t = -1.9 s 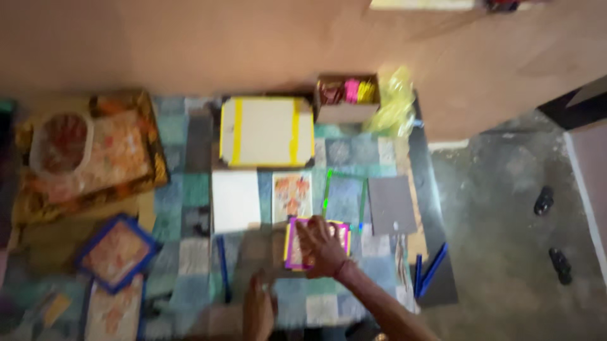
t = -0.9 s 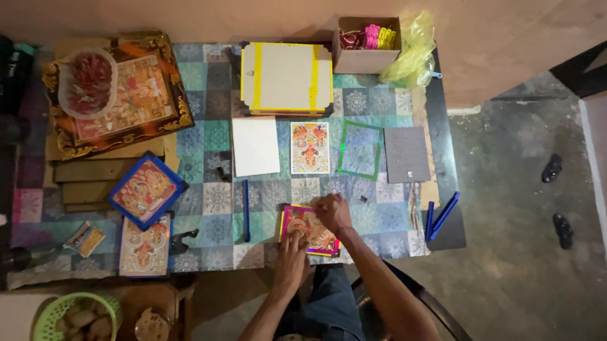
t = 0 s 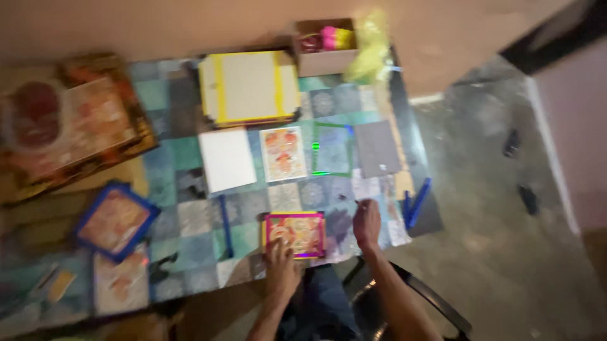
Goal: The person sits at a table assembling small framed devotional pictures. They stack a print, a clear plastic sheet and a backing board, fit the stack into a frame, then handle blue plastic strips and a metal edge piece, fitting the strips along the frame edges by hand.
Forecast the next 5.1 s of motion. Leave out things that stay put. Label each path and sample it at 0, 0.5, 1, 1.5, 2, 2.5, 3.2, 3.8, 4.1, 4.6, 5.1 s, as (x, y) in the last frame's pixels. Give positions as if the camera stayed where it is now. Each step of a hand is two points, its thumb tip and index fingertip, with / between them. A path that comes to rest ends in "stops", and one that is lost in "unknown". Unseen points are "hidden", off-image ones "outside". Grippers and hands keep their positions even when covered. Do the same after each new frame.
small black binder clip: (358, 203) (385, 240) hidden hidden hidden (414, 236) hidden hidden hidden hidden hidden
left hand: (297, 264)/(291, 246) (292, 265)/(287, 247) (292, 265)/(287, 248) (289, 268)/(284, 252) (289, 272)/(284, 254) (291, 273)/(285, 256) (270, 231)/(256, 219) (271, 243)/(268, 231) (270, 240)/(267, 229) (270, 237)/(269, 228) (269, 236)/(268, 224)
right hand: (358, 197)/(359, 198) (374, 243)/(375, 227) (379, 223)/(375, 223) (387, 219)/(382, 221) (423, 216)/(425, 216) (409, 233)/(408, 228) (302, 224)/(310, 220) (314, 219)/(309, 229) (306, 228)/(310, 220) (294, 232)/(293, 232) (307, 218)/(304, 217)

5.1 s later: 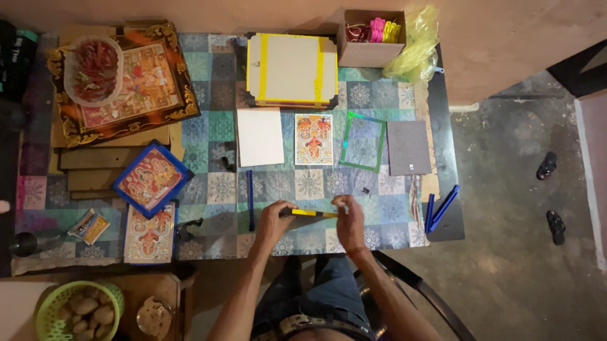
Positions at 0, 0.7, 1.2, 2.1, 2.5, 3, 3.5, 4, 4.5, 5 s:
pink and yellow framed picture: (311, 214) (309, 213) (309, 214) (307, 212) (312, 214) (296, 221) (295, 221) (310, 219) (313, 215) (315, 210)
small black binder clip: hidden hidden hidden hidden (356, 234) (448, 234) stops
left hand: (296, 216)/(297, 205) (297, 214)/(297, 206) (296, 215)/(298, 206) (291, 212)/(295, 204) (287, 214)/(291, 204) (273, 224)/(280, 215) (277, 225)/(280, 216) (286, 223)/(289, 211) (299, 233)/(280, 206) (284, 210)/(286, 199)
right hand: (336, 205)/(334, 203) (320, 212)/(319, 214) (322, 214)/(320, 215) (324, 214)/(318, 212) (355, 234)/(356, 234) (451, 220)/(446, 225) (450, 226)/(447, 230) (365, 220)/(351, 228) (333, 219)/(329, 215) (335, 210)/(331, 201)

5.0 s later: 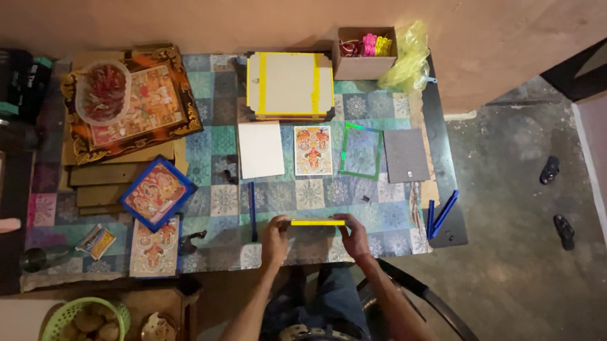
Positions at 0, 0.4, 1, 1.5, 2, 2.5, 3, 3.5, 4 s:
pink and yellow framed picture: (317, 223) (318, 222) (318, 211) (203, 184) (140, 189) (137, 182) (161, 136) stops
white rectangular board: (261, 150) (261, 150) (261, 150) (261, 150) (261, 150) (261, 150) (261, 150) (257, 161) (268, 165)
left hand: (286, 223)/(288, 212) (286, 220)/(288, 212) (276, 215)/(274, 207) (297, 225)/(276, 210) (300, 228)/(279, 213) (301, 234)/(283, 219) (301, 244)/(284, 229) (294, 240)/(277, 225) (290, 239)/(275, 226)
right hand: (337, 221)/(333, 213) (339, 221)/(333, 212) (343, 211)/(340, 206) (238, 181)/(235, 172) (167, 179)/(172, 174) (180, 177)/(179, 173) (186, 153)/(187, 154) (247, 179)/(280, 156) (269, 167)/(286, 161)

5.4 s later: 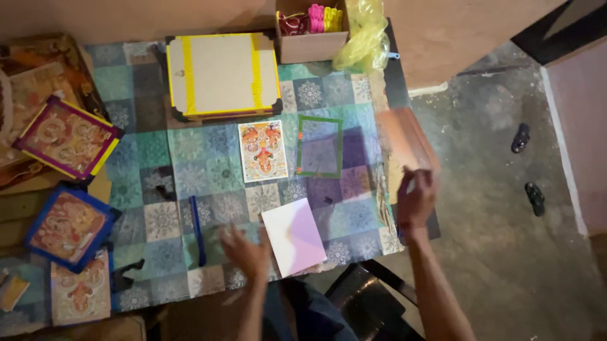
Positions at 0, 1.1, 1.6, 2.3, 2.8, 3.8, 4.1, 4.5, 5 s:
white rectangular board: (294, 237) (228, 274) (284, 259) (279, 230) (278, 229) (275, 223) stops
grey backing board: (410, 147) (279, 224) (279, 224) hidden hidden hidden hidden hidden hidden
clear sheet with green border: (320, 147) (320, 147) (320, 147) (320, 147) (320, 147) (320, 147) (321, 145) (342, 158) (296, 246)
left hand: (264, 226)/(234, 218) (250, 303)/(220, 260) (269, 267)/(244, 244) (250, 238)/(244, 228) (251, 236)/(244, 228) (252, 228)/(242, 221) (252, 228)/(241, 220) (250, 229)/(242, 220) (279, 238)/(282, 235)
right hand: (408, 172)/(410, 169) (316, 209)/(317, 203) (319, 259)/(318, 251) (314, 230)/(320, 227) (312, 230)/(319, 225) (307, 157)/(351, 135) (317, 150)/(350, 136) (374, 156)/(367, 159) (331, 237)/(324, 240)

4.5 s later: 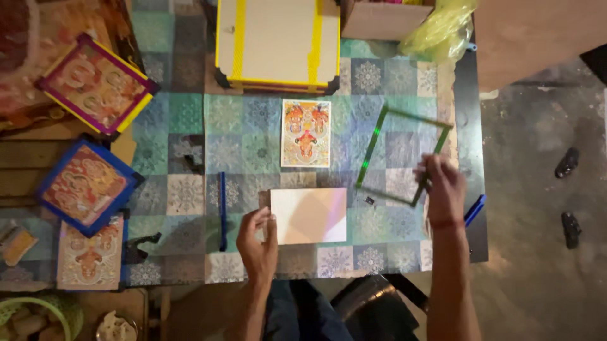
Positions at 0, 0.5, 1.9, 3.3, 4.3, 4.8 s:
clear sheet with green border: (404, 156) (334, 249) (312, 223) (343, 235) (328, 243) (309, 236)
left hand: (277, 217)/(269, 206) (309, 233)/(311, 230) (281, 229)/(282, 224) (309, 215)/(308, 211) (300, 263)/(297, 253) (276, 245)/(265, 230)
right hand: (430, 159)/(419, 161) (365, 241)/(355, 242) (380, 242)/(377, 230) (369, 225)/(364, 227) (348, 262)/(342, 260) (348, 245)/(349, 241)

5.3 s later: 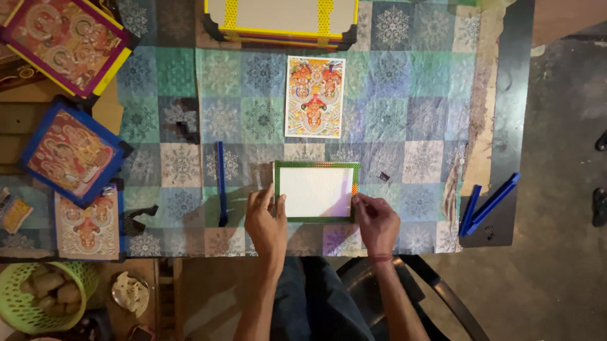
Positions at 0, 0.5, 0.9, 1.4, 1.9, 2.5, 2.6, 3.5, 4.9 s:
white rectangular board: (316, 191) (316, 191) (328, 198) (323, 214) (324, 213) (324, 210) (324, 208) (312, 195) (312, 193)
left hand: (283, 198)/(272, 185) (284, 196)/(271, 185) (281, 209)/(278, 198) (278, 212)/(279, 198) (278, 213)/(277, 198) (274, 211)/(278, 200) (273, 212)/(277, 199) (278, 189)/(253, 173) (287, 197)/(270, 187)
right hand: (356, 199)/(360, 195) (354, 200)/(358, 195) (365, 206)/(377, 195) (366, 206)/(363, 191) (361, 212)/(365, 191) (367, 208)/(365, 196) (366, 208)/(364, 197) (346, 188)/(369, 176) (348, 192)/(355, 188)

